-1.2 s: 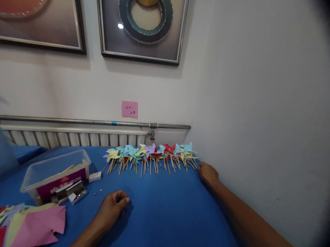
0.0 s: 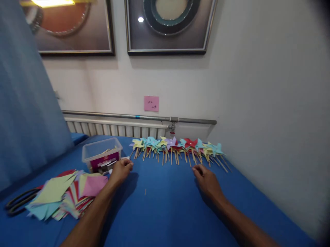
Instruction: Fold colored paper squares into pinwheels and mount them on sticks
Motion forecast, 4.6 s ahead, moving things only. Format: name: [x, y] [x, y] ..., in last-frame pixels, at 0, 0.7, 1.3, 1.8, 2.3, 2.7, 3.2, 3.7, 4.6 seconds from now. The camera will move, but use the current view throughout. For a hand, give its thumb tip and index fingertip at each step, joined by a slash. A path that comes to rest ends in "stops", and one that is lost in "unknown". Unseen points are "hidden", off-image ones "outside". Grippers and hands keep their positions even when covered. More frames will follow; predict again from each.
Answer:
pink paper square: [95, 185] [95, 185] [95, 185] [95, 185] [95, 185] [102, 184] [108, 183] [113, 182] [156, 179]
left hand: [133, 164]/[131, 168] [144, 195]/[146, 194] [143, 191]/[143, 192] [131, 214]/[134, 218] outside [95, 192]/[98, 188] [104, 185]/[108, 183] [111, 176]/[115, 177] [152, 170]/[148, 174]
right hand: [191, 167]/[190, 170] [155, 180]/[154, 185] [155, 179]/[155, 184] [156, 179]/[155, 185] [155, 180]/[154, 185] [155, 180]/[155, 185] [155, 180]/[154, 185] [155, 180]/[154, 184] [158, 174]/[155, 171]

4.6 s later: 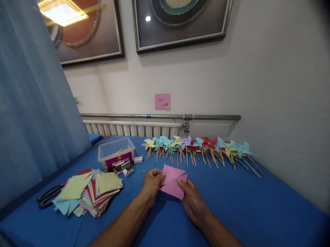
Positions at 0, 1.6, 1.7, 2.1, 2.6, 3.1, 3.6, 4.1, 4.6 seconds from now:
pink paper square: [173, 182] [177, 183] [177, 182] [174, 184] [174, 185] [175, 186] stops
left hand: [169, 172]/[164, 176] [169, 178]/[171, 177] [170, 179]/[170, 177] [174, 182]/[168, 183] [172, 181]/[167, 183] [172, 183]/[166, 184] stops
right hand: [176, 177]/[171, 173] [173, 179]/[172, 179] [174, 179]/[173, 178] [173, 181]/[172, 181] [173, 178]/[170, 179] [183, 170]/[171, 175] unknown

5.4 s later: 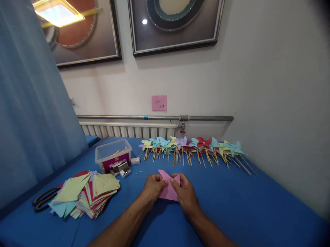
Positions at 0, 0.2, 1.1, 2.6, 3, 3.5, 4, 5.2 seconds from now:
pink paper square: [169, 186] [166, 182] [166, 183] [167, 184] [167, 184] [161, 178] [163, 175] [164, 176]
left hand: [170, 181]/[163, 184] [165, 177]/[160, 179] [164, 181]/[160, 182] [169, 180]/[162, 183] [168, 181]/[162, 183] [160, 174]/[156, 176] [162, 178]/[159, 179] [164, 177]/[160, 181]
right hand: [171, 177]/[171, 176] [173, 175]/[169, 175] [168, 178]/[169, 175] [168, 180]/[170, 175] [168, 179]/[169, 176] [163, 192]/[162, 174] [165, 180]/[164, 184] [167, 181]/[169, 188]

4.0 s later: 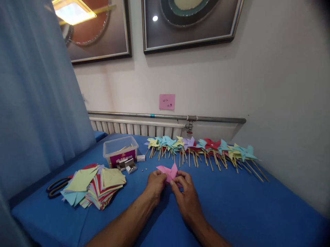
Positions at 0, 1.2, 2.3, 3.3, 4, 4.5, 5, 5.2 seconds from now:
pink paper square: [169, 174] [171, 175] [171, 175] [175, 179] stops
left hand: [168, 176]/[165, 178] [170, 176]/[166, 180] [171, 175]/[165, 179] [170, 173]/[167, 175] [144, 165]/[144, 168] [146, 166]/[145, 169] [144, 167]/[144, 168] [143, 166]/[143, 168]
right hand: [172, 180]/[170, 183] [173, 180]/[175, 188] [174, 178]/[176, 180] [176, 176]/[175, 179] [178, 175]/[178, 180] stops

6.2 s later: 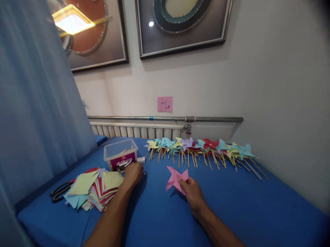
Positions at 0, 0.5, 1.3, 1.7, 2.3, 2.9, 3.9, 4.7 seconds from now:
left hand: [142, 169]/[142, 171] [143, 171]/[144, 172] [147, 171]/[146, 172] [146, 173]/[147, 174] [148, 174]/[149, 175] [146, 175]/[150, 175] [166, 174]/[166, 176] [170, 179]/[173, 183]

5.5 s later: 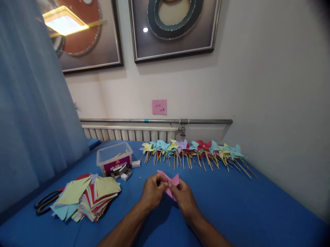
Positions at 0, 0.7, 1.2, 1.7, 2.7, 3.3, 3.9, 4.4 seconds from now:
left hand: [166, 184]/[166, 185] [165, 184]/[165, 186] [165, 184]/[165, 184] [164, 175]/[161, 179] [170, 184]/[167, 185] [164, 174]/[160, 183] [125, 144]/[125, 149] unknown

